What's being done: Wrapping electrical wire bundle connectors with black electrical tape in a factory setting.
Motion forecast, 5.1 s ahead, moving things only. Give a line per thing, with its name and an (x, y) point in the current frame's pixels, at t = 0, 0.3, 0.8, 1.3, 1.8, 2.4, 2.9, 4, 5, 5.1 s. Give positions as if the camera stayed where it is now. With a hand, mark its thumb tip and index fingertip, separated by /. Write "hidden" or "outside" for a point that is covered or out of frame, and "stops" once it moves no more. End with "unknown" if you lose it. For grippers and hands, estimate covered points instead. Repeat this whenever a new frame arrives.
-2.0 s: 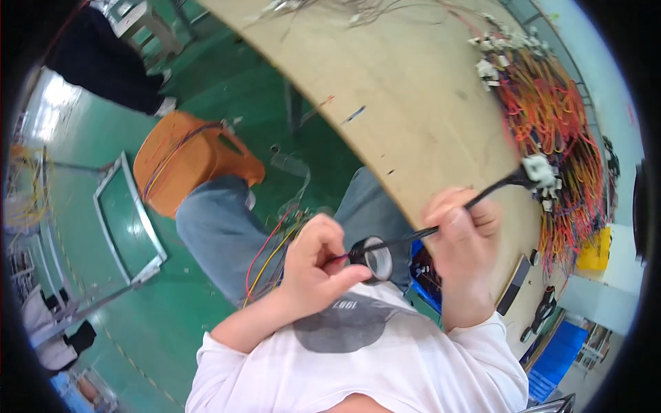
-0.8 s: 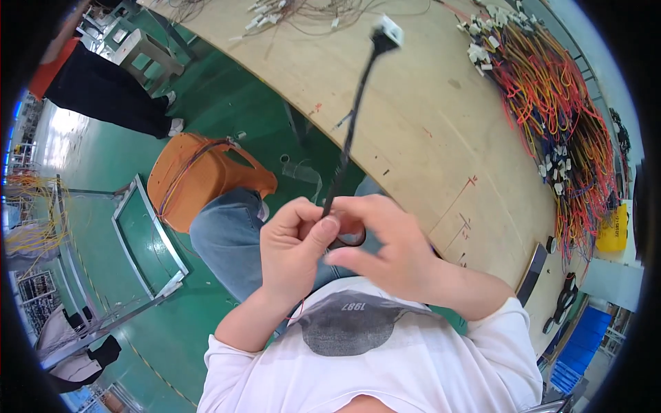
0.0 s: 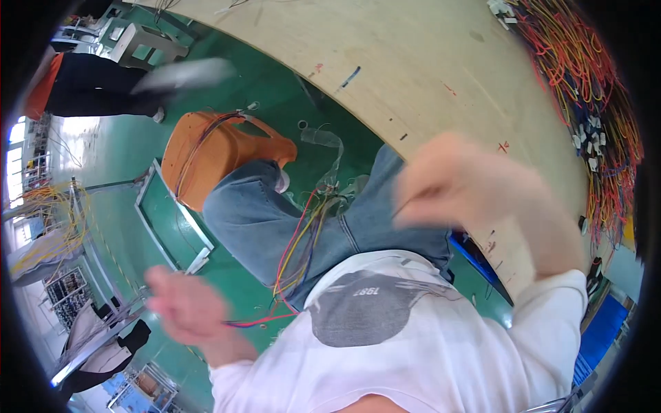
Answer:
black electrical tape roll: (464, 116) (487, 94) (474, 108) stops
multicolored wire harness with black-taped connector: (248, 321) (295, 260) (315, 230) (220, 292) (171, 360) (180, 412) (229, 410) (189, 294) (198, 381) (211, 370)
left hand: (193, 294)/(204, 287) (260, 234)/(255, 216) (337, 190)/(337, 195) (225, 299)/(244, 293) (116, 360)/(136, 360) outside outside (135, 321)/(147, 318) (163, 400)/(172, 401) (183, 383)/(189, 385)
right hand: (411, 221)/(409, 218) (482, 96)/(481, 79) (620, 140)/(499, 112) (98, 324)/(112, 225) (146, 349)/(167, 350) (189, 355)/(191, 340) (242, 350)/(248, 337) (129, 85)/(134, 79) (214, 373)/(231, 366) (218, 381)/(238, 376)

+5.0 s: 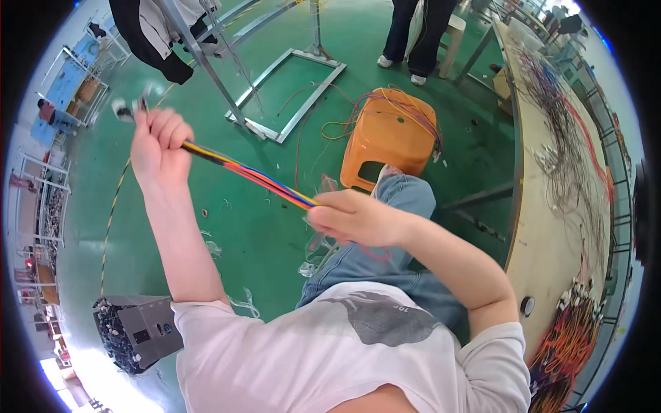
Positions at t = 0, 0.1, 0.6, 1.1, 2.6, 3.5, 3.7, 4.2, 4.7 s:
multicolored wire harness with black-taped connector: (253, 177) (278, 194) (381, 252) (167, 33) (401, 156) (317, 124) (330, 172) (348, 192) (275, 146)
left hand: (152, 106)/(160, 124) (178, 139)/(186, 151) (267, 300)/(329, 260) unknown
right hand: (311, 207)/(327, 229) (334, 223)/(350, 247) (463, 287)/(472, 319) (340, 175)/(342, 196) (445, 212)/(437, 234) (347, 209)/(353, 212) (373, 192)/(374, 194) (365, 208)/(373, 210) (397, 195)/(405, 212)

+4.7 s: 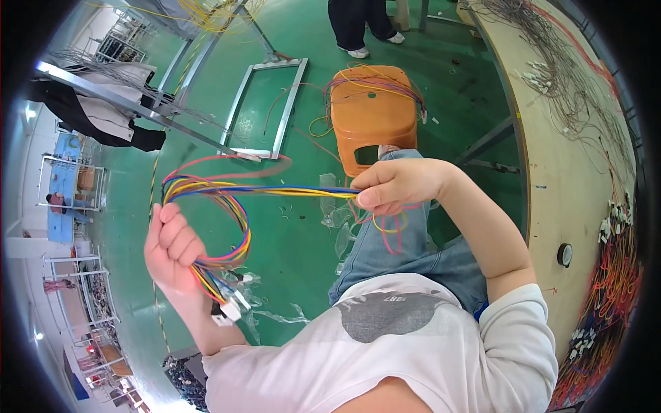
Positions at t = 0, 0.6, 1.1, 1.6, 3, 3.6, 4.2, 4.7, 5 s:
multicolored wire harness with black-taped connector: (217, 206) (187, 211) (173, 168) (75, 156) (56, 216) (102, 194) (188, 172) (130, 205) (190, 178)
left hand: (153, 206)/(158, 224) (137, 213)/(141, 217) (143, 194)/(160, 196) (35, 197)/(39, 202) (48, 239)/(52, 240) (97, 191)/(107, 206) (128, 166)/(143, 197) (96, 217)/(101, 218) (184, 167)/(198, 176)
right hand: (360, 196)/(380, 208) (407, 179)/(418, 194) (396, 193)/(407, 201) (410, 165)/(408, 179) (447, 53)/(434, 52) (287, 78)/(274, 35) (238, 176)/(248, 190) (347, 167)/(360, 179) (303, 188)/(318, 189)

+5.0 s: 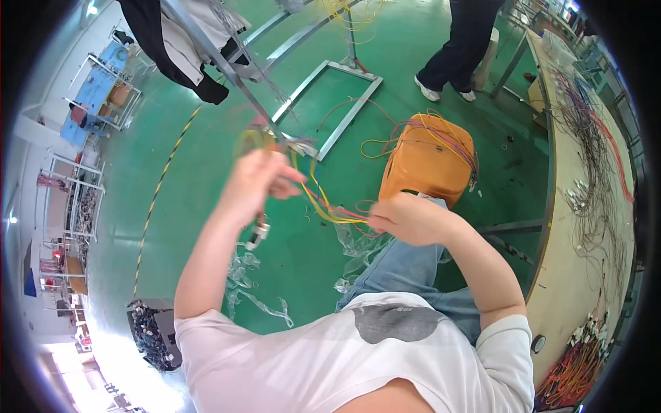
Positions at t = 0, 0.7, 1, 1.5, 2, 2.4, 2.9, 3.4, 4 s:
multicolored wire harness with black-taped connector: (274, 165) (328, 214) (226, 181) (348, 176) (376, 189) (237, 169) (326, 160) (412, 240) (428, 220)
left hand: (273, 152)/(280, 166) (299, 184)/(293, 213) (195, 165)/(206, 174) (349, 145)/(357, 166) (356, 164)/(358, 190) (182, 157)/(186, 163) (335, 138)/(344, 155) (406, 273)/(389, 267) (412, 228)/(417, 196)
right hand: (378, 222)/(386, 226) (407, 179)/(416, 199) (481, 195)/(483, 207) (363, 150)/(372, 159) (380, 166)/(393, 181) (500, 184)/(500, 197) (377, 175)/(381, 178) (419, 232)/(422, 225) (453, 186)/(453, 188)

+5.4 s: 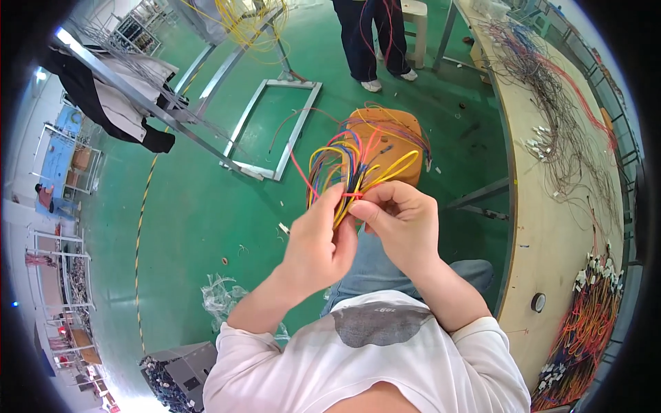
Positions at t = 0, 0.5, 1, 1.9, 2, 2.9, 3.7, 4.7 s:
multicolored wire harness with black-taped connector: (351, 181) (350, 174) (370, 170) (396, 247) (411, 248) (420, 250) (416, 251) (506, 268)
left hand: (350, 219)/(344, 187) (362, 207)/(359, 177) (365, 201)/(352, 184) (373, 238)/(388, 224) (395, 236)/(406, 224) (416, 253)/(425, 260) (413, 294)/(394, 283) (501, 274)/(507, 264)
right hand: (355, 205)/(362, 206) (374, 185)/(372, 169) (422, 147)/(428, 157) (365, 169)/(367, 182) (363, 172)/(367, 186) (469, 233)/(462, 241) (481, 276)/(478, 278) (500, 294)/(506, 262)

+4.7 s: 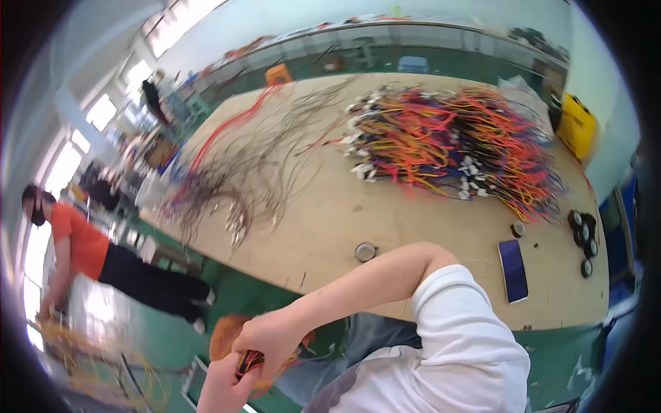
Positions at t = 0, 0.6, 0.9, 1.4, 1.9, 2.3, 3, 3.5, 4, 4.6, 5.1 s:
black electrical tape roll: (365, 252) (365, 252) (365, 252) (365, 252) (365, 252) (365, 252) (365, 252) (365, 252) (365, 252) (371, 254) (367, 267)
multicolored wire harness with black-taped connector: (258, 366) (383, 150) (407, 105) hidden hidden hidden hidden hidden hidden hidden hidden
multicolored wire harness with white connectors: (236, 335) (236, 335) (236, 335) (236, 335) (236, 335) (237, 343) (313, 372) (337, 367) (361, 319) (326, 334) (326, 331)
left hand: (261, 372)/(260, 360) (267, 328)/(248, 297) (319, 361)/(307, 340) (267, 367)/(262, 365) (260, 318)/(253, 307) (239, 324)/(237, 326) (312, 385)/(317, 383) (285, 344)/(292, 352) (328, 307)/(325, 303) (368, 275)/(371, 275) (368, 273)/(373, 272)
right hand: (273, 377)/(257, 362) (410, 4)/outside (412, 109)/(419, 106) (407, 130)/(403, 113) (426, 239)/(425, 226) (395, 243)/(390, 228) (296, 373)/(282, 362) (350, 278)/(339, 260) (376, 261)/(371, 249) (396, 267)/(395, 252) (389, 289)/(387, 275)

